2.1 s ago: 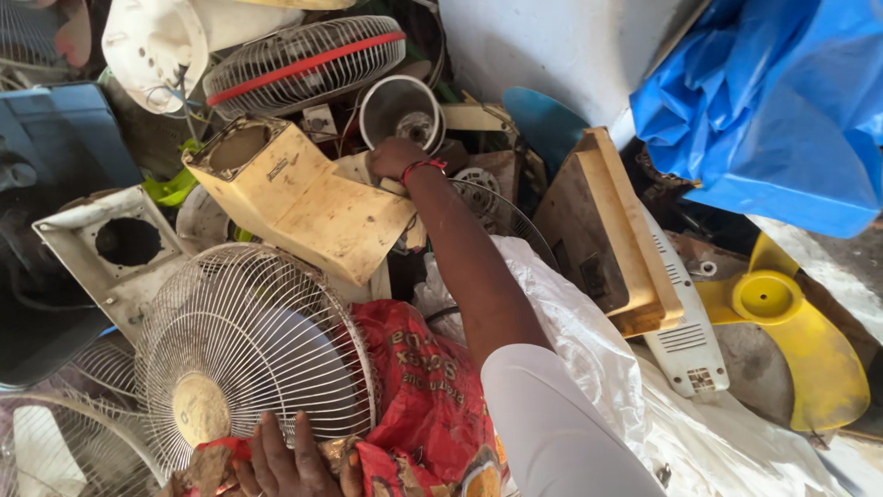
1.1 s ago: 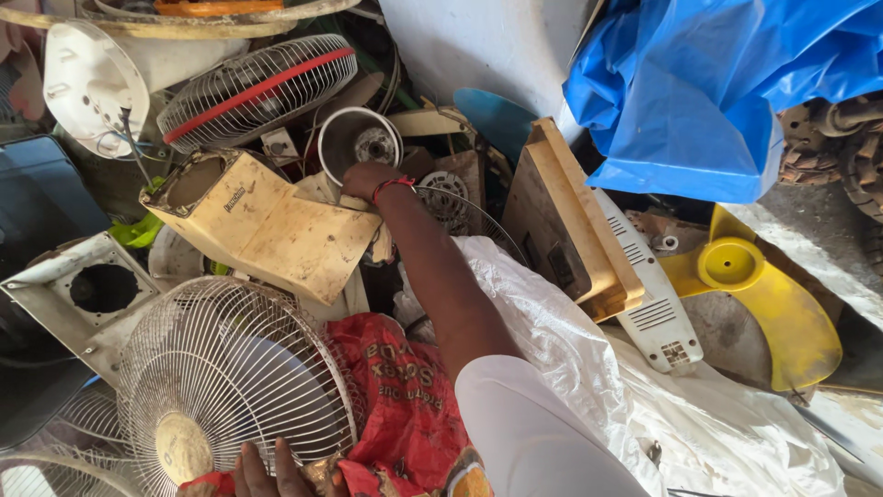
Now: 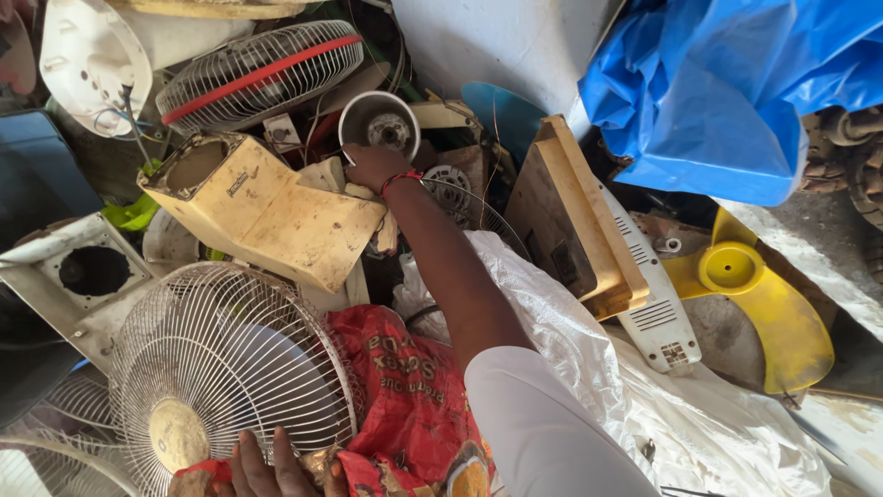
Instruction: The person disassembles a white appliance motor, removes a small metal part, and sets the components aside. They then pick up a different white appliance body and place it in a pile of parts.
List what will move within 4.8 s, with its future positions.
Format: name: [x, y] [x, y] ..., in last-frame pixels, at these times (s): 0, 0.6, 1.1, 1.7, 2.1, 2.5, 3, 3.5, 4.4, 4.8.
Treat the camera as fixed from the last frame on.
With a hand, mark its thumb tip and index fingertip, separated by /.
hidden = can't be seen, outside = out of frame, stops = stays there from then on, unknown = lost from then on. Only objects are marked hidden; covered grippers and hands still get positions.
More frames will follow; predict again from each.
steel mixer jar with a handle: [379, 130] [393, 118] [401, 110] [393, 105] [393, 105] [393, 105] [393, 105] [393, 105] [393, 105] hidden
long cream fan column with buttons: hidden hidden hidden hidden hidden hidden [426, 38] [403, 27] [454, 322] [501, 457]
left hand: [329, 457]/[277, 430] [343, 455]/[287, 430] [343, 464]/[291, 438] [330, 472]/[304, 452] [339, 467]/[321, 447] [346, 469]/[319, 442] [364, 435]/[308, 410] [367, 386]/[313, 359] [357, 454]/[302, 394] outside/[368, 435]
right hand: [341, 170]/[337, 143] [370, 160]/[368, 149] [394, 132]/[395, 132] [457, 111]/[466, 100] [469, 102]/[477, 95] [463, 85]/[468, 73] [451, 15]/outside [465, 40]/outside [571, 383]/[551, 338] [605, 480]/[580, 429]

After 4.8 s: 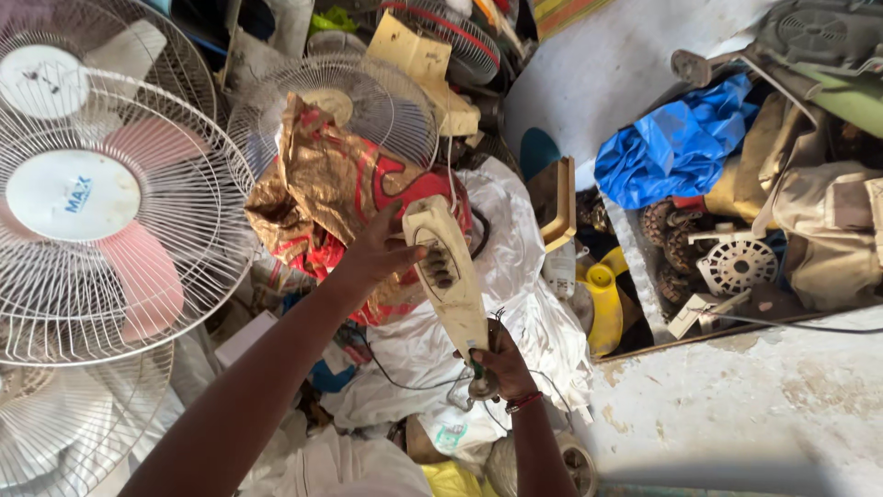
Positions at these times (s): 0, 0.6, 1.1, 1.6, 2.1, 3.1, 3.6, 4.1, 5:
long cream fan column with buttons: [450, 280] [417, 303] [352, 270] [344, 267] [344, 264] [328, 256] [331, 267] [326, 267] [331, 259]
left hand: [421, 250]/[408, 203] [408, 313]/[396, 257] [297, 246]/[286, 225] [277, 236]/[276, 227] [276, 222]/[275, 233] [333, 264]/[322, 263] [374, 303]/[359, 292] [371, 310]/[346, 293] [375, 290]/[350, 286]
right hand: [476, 355]/[474, 328] [426, 349]/[422, 318] [466, 306]/[443, 290] [454, 346]/[446, 304] [453, 330]/[454, 304] [435, 329]/[434, 313] [397, 375]/[427, 339] [393, 375]/[412, 350] [405, 366]/[423, 344]

